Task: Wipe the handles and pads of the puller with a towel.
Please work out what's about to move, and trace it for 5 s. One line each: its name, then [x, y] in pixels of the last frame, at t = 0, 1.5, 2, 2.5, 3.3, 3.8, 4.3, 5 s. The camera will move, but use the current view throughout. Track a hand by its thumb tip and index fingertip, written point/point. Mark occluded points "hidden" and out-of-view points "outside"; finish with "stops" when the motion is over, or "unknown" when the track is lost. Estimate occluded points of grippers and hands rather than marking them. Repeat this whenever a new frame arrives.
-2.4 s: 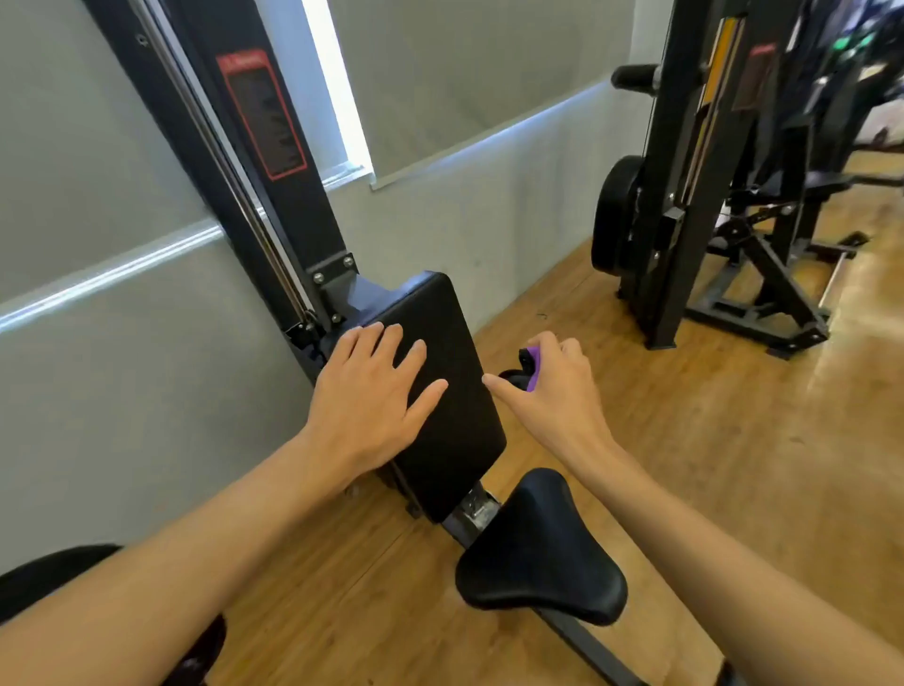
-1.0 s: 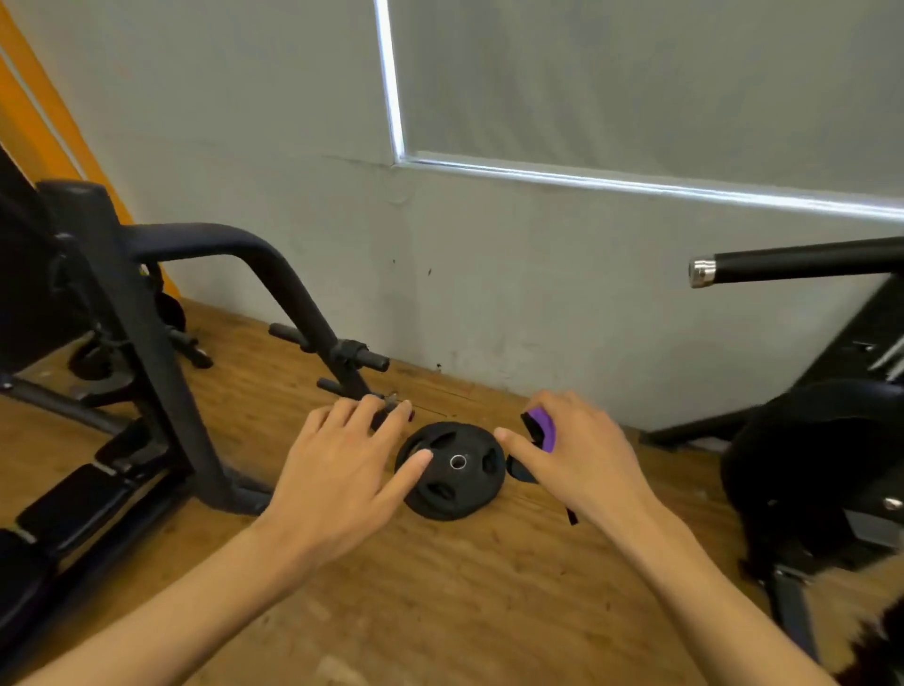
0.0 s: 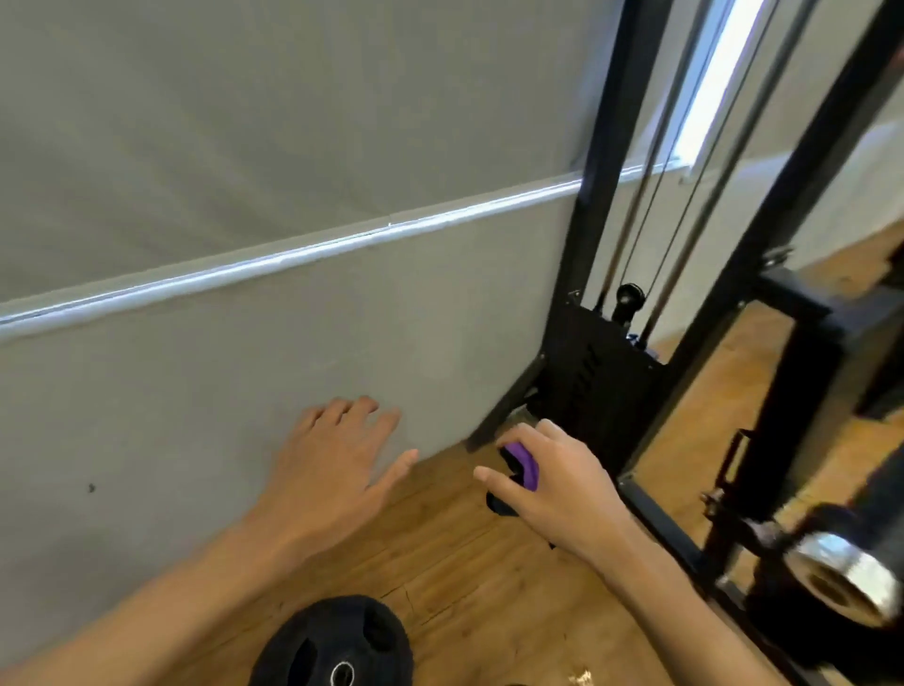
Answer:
purple and dark gray towel: [517, 470] [830, 439] [820, 481] [811, 516] [836, 547] [878, 528] [827, 542] [869, 526]
left hand: [414, 440]/[393, 426] [852, 336]/outside unknown
right hand: [473, 472]/[491, 445] [852, 426]/[894, 451] unknown

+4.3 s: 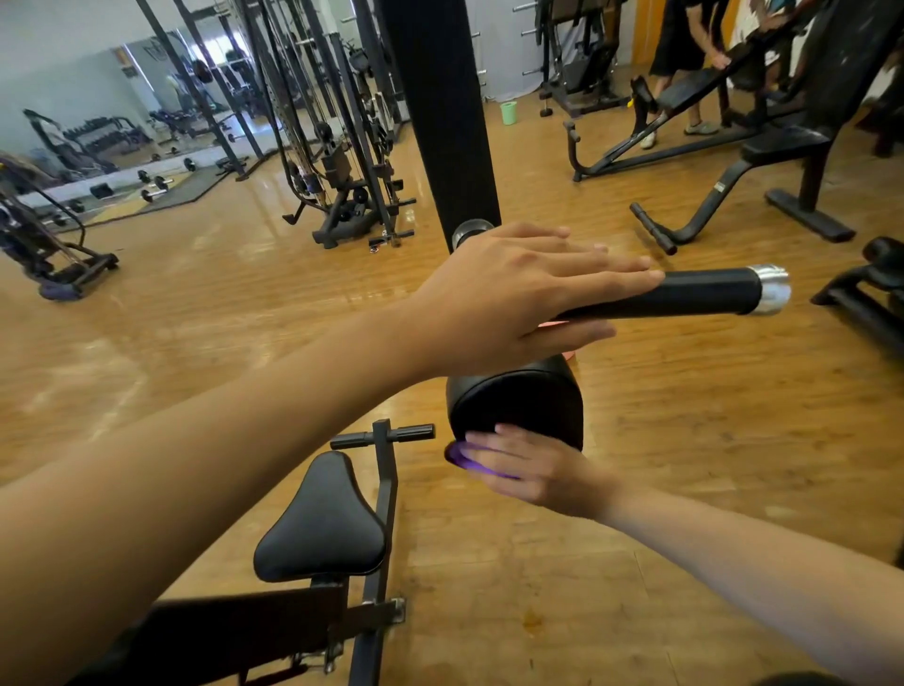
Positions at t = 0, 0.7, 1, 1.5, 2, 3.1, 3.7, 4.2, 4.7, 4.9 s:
purple and dark gray towel: [470, 458] [490, 418] [483, 436] [462, 415] [470, 433] [492, 477] [450, 406] [468, 468] [505, 485] [451, 437]
left hand: [605, 312]/[646, 260] [626, 309]/[661, 256] [607, 307]/[641, 257] [601, 304]/[639, 264] [606, 299]/[647, 260] [598, 292]/[635, 258] [591, 302]/[628, 268] [593, 302]/[630, 267] [598, 301]/[632, 261] [609, 297]/[639, 259]
right hand: [498, 460]/[475, 455] [507, 421]/[481, 412] [502, 438]/[475, 433] [486, 416]/[466, 408] [498, 440]/[470, 433] [519, 473]/[507, 480] [471, 422]/[455, 418] [498, 465]/[485, 467] [521, 481]/[505, 476] [479, 447]/[459, 451]

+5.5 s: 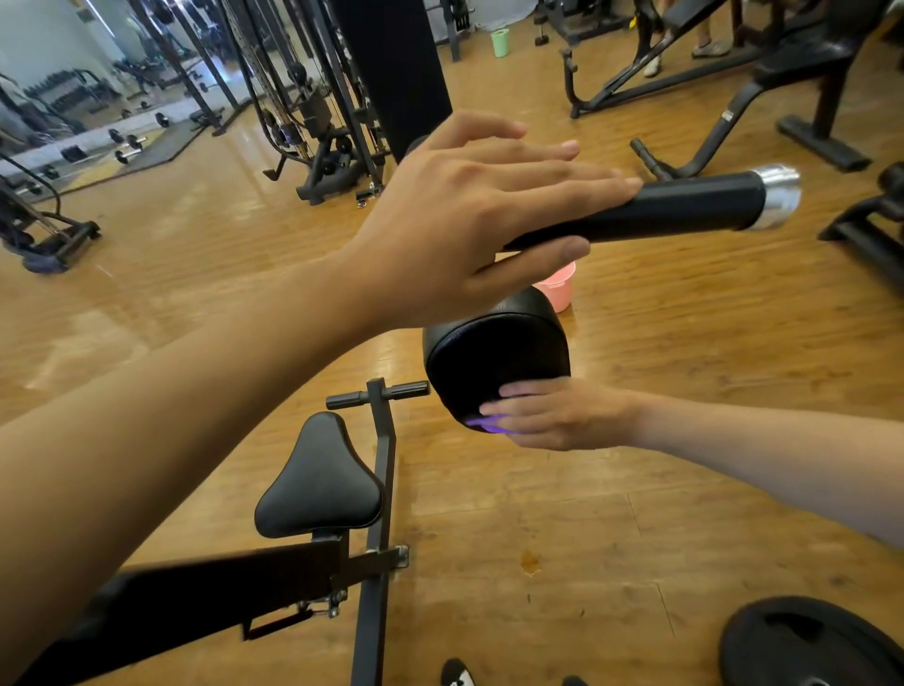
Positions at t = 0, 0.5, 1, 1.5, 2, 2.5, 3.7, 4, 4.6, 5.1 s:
purple and dark gray towel: [490, 423] [522, 422] [494, 416] [530, 411] [497, 362] [478, 390] [469, 404] [499, 392] [545, 400] [545, 431]
left hand: [578, 219]/[616, 170] [571, 222]/[609, 171] [569, 220]/[603, 170] [582, 215]/[621, 159] [578, 223]/[609, 172] [583, 240]/[611, 170] [619, 249]/[638, 151] [641, 241]/[656, 142] [625, 251]/[640, 149] [619, 249]/[634, 148]
right hand: [513, 416]/[506, 417] [540, 412]/[518, 410] [525, 404]/[500, 404] [560, 401]/[534, 403] [523, 370]/[496, 366] [510, 389]/[478, 389] [510, 398]/[486, 404] [530, 398]/[506, 397] [571, 390]/[543, 389] [567, 420]/[534, 420]

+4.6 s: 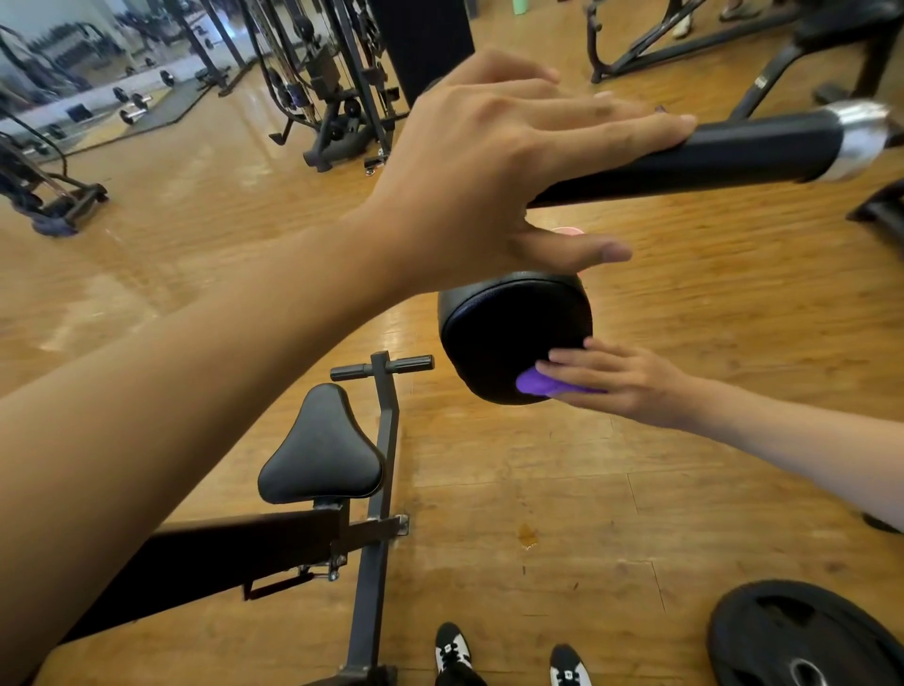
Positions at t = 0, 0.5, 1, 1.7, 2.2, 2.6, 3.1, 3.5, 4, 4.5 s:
purple and dark gray towel: [547, 382] [545, 413] [502, 350] [481, 352] [458, 359] [464, 333] [480, 408] [498, 351] [557, 411] [557, 344]
left hand: [641, 223]/[667, 103] [635, 220]/[660, 102] [637, 194]/[663, 94] [619, 208]/[655, 108] [638, 205]/[664, 102] [635, 213]/[665, 111] [644, 201]/[673, 99] [648, 207]/[678, 100] [646, 207]/[675, 108] [654, 193]/[679, 92]
right hand: [575, 372]/[545, 371] [569, 403]/[535, 402] [528, 354]/[500, 356] [504, 333]/[464, 323] [490, 350]/[462, 337] [485, 342]/[461, 331] [514, 389]/[494, 385] [519, 348]/[492, 341] [568, 395]/[552, 395] [574, 327]/[551, 326]

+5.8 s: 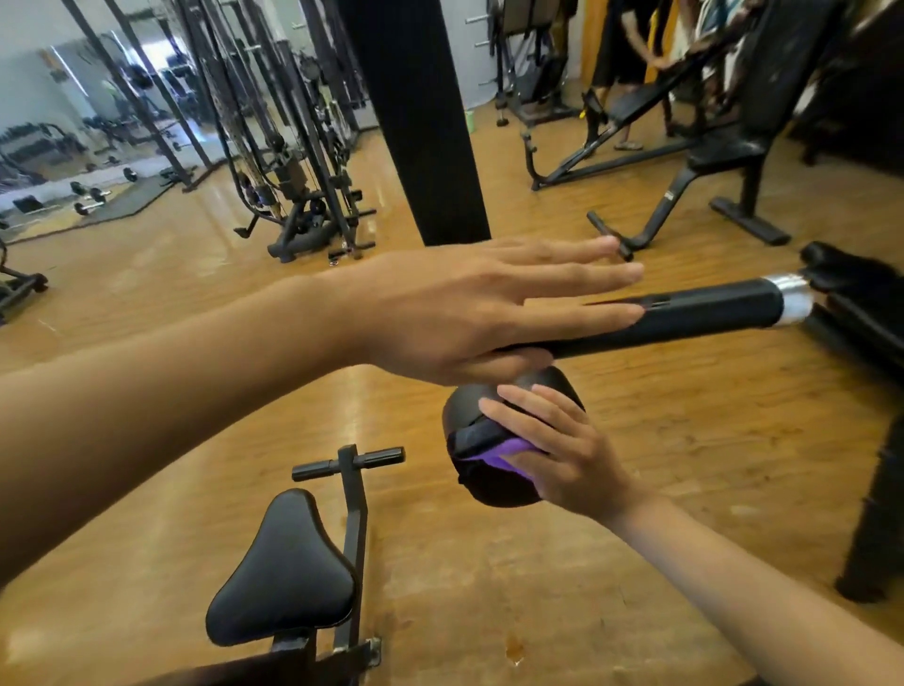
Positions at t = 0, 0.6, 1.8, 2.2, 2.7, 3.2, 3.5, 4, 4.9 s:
purple and dark gray towel: [494, 447] [464, 429] [453, 411] [460, 418] [437, 422] [473, 431] [447, 423] [414, 449] [438, 432]
right hand: [490, 452]/[491, 444] [465, 444]/[470, 386] [452, 408]/[459, 371] [459, 408]/[465, 380] [442, 428]/[438, 403] [470, 410]/[472, 404] [453, 411]/[453, 388] [416, 455]/[419, 451] [423, 429]/[441, 405]

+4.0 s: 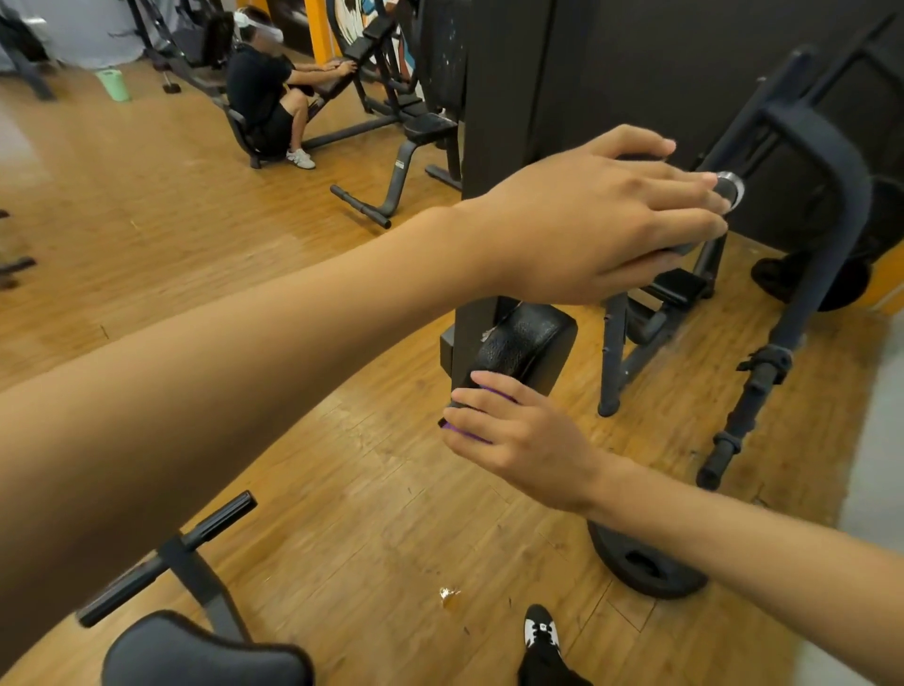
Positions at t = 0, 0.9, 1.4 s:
purple and dark gray towel: [455, 419] [492, 383] [473, 363]
left hand: [676, 245]/[705, 221] [684, 256]/[713, 240] [676, 250]/[713, 228]
right hand: [470, 421]/[456, 420] [475, 388]/[475, 357] [486, 375]/[466, 358]

